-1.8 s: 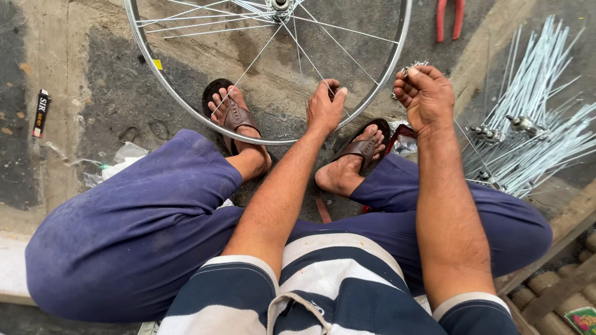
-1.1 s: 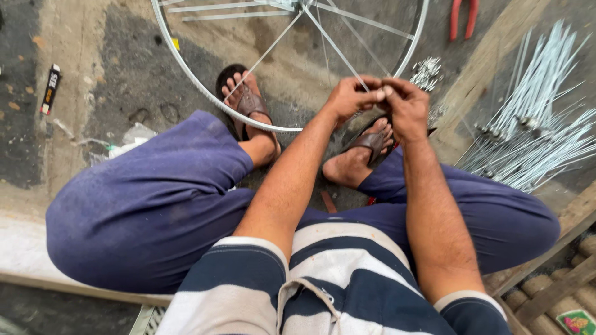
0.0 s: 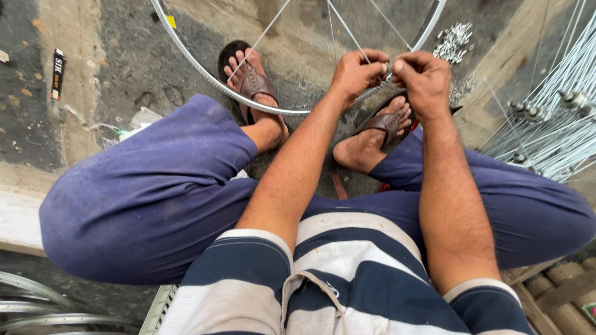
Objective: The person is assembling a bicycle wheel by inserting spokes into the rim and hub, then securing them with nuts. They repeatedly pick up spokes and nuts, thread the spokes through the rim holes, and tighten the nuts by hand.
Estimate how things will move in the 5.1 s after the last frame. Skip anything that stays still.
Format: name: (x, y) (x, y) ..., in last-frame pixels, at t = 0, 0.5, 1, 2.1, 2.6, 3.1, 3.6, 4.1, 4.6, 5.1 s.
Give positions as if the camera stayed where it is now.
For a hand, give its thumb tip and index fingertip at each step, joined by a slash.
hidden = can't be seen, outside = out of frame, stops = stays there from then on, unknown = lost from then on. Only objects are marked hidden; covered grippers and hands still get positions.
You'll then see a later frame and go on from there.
silver bicycle wheel: (298, 33) (302, 32) (302, 34) (308, 43) (306, 40) (310, 38) (298, 13) outside outside outside
small silver spoke nut: (390, 69) (388, 72) (386, 73) hidden hidden (381, 91) hidden hidden hidden hidden
left hand: (383, 65)/(386, 58) (383, 73)/(385, 65) (381, 71)/(385, 66) (374, 76)/(373, 80) (374, 74)/(371, 81) (376, 74)/(371, 80) (378, 78)/(366, 84) (381, 82)/(367, 86) (384, 86)/(375, 85) (387, 83)/(378, 81)
right hand: (399, 62)/(397, 61) (396, 72)/(393, 69) (391, 71)/(391, 69) (381, 95)/(395, 90) (380, 94)/(395, 93) (383, 91)/(394, 87) (377, 94)/(380, 86) (439, 80)/(447, 73) (453, 76)/(454, 74) (459, 51)/(452, 49)

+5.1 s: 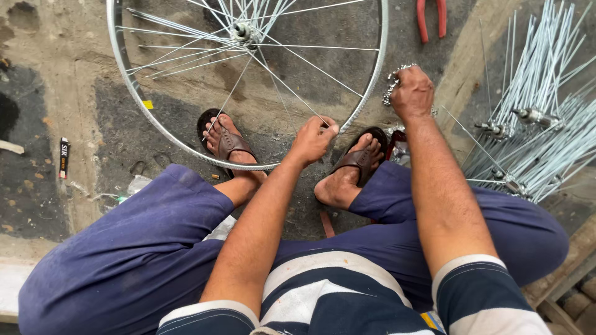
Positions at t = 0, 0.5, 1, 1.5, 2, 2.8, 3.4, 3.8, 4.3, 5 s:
silver bicycle wheel: (247, 42) (248, 34) (250, 26) (256, 29) (245, 28) (259, 44) (256, 60) (258, 65) (258, 71) (264, 77)
small silver spoke nut: hidden hidden hidden (434, 128) (350, 110) (355, 120) stops
left hand: (337, 126)/(332, 124) (337, 126)/(326, 130) (333, 123)/(330, 120) (333, 125)/(331, 120) (330, 110)/(323, 113) (328, 120)/(332, 118) (333, 131)/(341, 120) (331, 128)/(339, 122) (329, 128)/(338, 120) (311, 105)/(305, 106)
right hand: (406, 79)/(399, 78) (392, 84)/(393, 82) (426, 73)/(429, 68) (440, 137)/(444, 119) (352, 101)/(355, 96) (359, 117)/(364, 112) (361, 121)/(365, 117) (359, 119)/(363, 113) stops

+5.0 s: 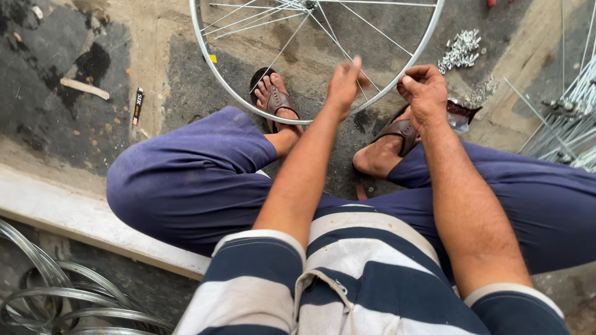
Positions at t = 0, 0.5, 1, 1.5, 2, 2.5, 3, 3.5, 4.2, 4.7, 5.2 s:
silver bicycle wheel: (317, 33) (309, 49) (312, 52) (314, 58) (311, 56) (292, 16) outside (291, 3) (295, 3) (297, 0) outside
left hand: (360, 64)/(353, 67) (362, 91)/(358, 86) (370, 82)/(366, 77) (370, 82)/(365, 77) (362, 72)/(358, 71) (381, 93)/(384, 70) (379, 89)/(384, 72) (375, 82)/(388, 70) (374, 84)/(386, 72) (377, 82)/(387, 71) (376, 85)/(389, 77)
right hand: (405, 78)/(411, 71) (389, 89)/(393, 82) (375, 97)/(389, 88) (373, 100)/(387, 93) (375, 96)/(377, 92) (382, 95)/(384, 94) (383, 97)/(385, 94) (484, 70)/(489, 64) (478, 88)/(483, 85) (458, 38)/(453, 38) (450, 37)/(451, 37)

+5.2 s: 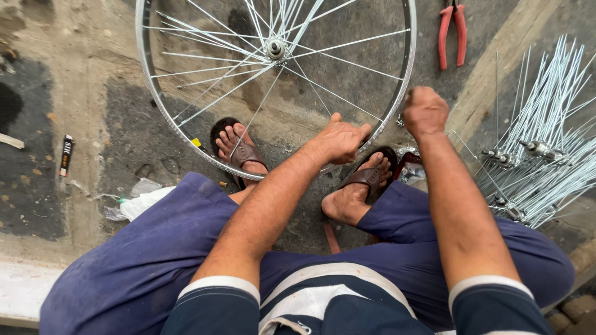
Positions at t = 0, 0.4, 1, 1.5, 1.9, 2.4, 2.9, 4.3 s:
silver bicycle wheel: (276, 51) (264, 39) (282, 37) (282, 37) (282, 37) (282, 37) (282, 37) (285, 93)
small silver spoke nut: hidden (410, 88) (338, 155) (330, 152) (332, 148) (337, 142) (338, 146) (340, 148)
left hand: (349, 145)/(361, 138) (350, 110)/(357, 110) (243, 85)/(241, 81) (293, 97)/(287, 101) (238, 58)/(237, 51) (242, 83)/(228, 80) (310, 124)/(308, 129) (334, 131)/(331, 129)
right hand: (411, 98)/(411, 98) (417, 92)/(419, 89) (341, 155)/(339, 149) (334, 154)/(332, 148) (336, 149)/(335, 142) (339, 143)/(339, 136) (341, 145)/(341, 140) (342, 148)/(353, 143)

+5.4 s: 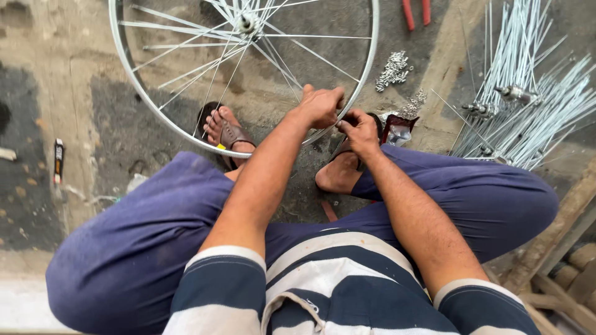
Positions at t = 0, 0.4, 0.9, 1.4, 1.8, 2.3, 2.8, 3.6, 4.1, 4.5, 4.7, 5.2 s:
silver bicycle wheel: (245, 35) (243, 29) (244, 28) (243, 29) (244, 30) (242, 35) (245, 40) (246, 37) (251, 23) (271, 24) stops
small silver spoke nut: hidden hidden hidden hidden hidden hidden hidden hidden hidden (398, 97) (390, 92) (361, 85)
left hand: (339, 119)/(338, 104) (336, 116)/(338, 104) (333, 116)/(339, 102) (338, 118)/(337, 106) (330, 111)/(339, 107) (325, 113)/(338, 106) (326, 117)/(337, 110) (330, 120)/(337, 111) (334, 115)/(341, 108) (345, 99)/(350, 96) (377, 84)/(373, 80) (363, 83)/(359, 78)
right hand: (339, 122)/(341, 119) (337, 123)/(338, 119) (338, 124)/(339, 121) (337, 122)/(338, 119) (368, 107)/(371, 100) (410, 110)/(415, 108) (409, 103)/(411, 96) (381, 87)/(384, 92) (380, 84)/(382, 83) (409, 91)/(406, 89) (400, 88)/(397, 88) (363, 78)/(363, 79)

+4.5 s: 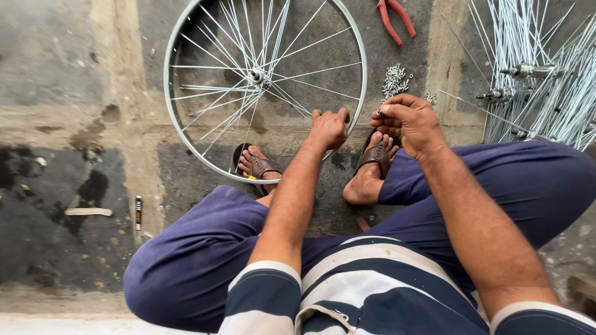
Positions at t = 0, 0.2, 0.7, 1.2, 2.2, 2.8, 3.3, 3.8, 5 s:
silver bicycle wheel: (263, 81) (258, 82) (258, 82) (258, 82) (258, 82) (253, 125) (249, 132) (249, 133) (247, 94)
small silver spoke nut: (378, 114) (374, 110) (343, 111) (337, 120) (353, 142) (351, 145) hidden hidden hidden
left hand: (343, 124)/(348, 120) (364, 105)/(361, 102) (340, 110)/(336, 107) (332, 118)/(334, 112) (336, 122)/(328, 117) (337, 128)/(333, 123) (340, 128)/(335, 124) (341, 129)/(334, 124) (337, 137)/(344, 129)
right hand: (387, 106)/(384, 105) (383, 105)/(380, 105) (346, 104)/(347, 104) (339, 121)/(336, 116) (355, 144)/(354, 139) (353, 144)/(355, 136) (348, 141)/(359, 136) (348, 141)/(356, 136) (435, 104)/(437, 97)

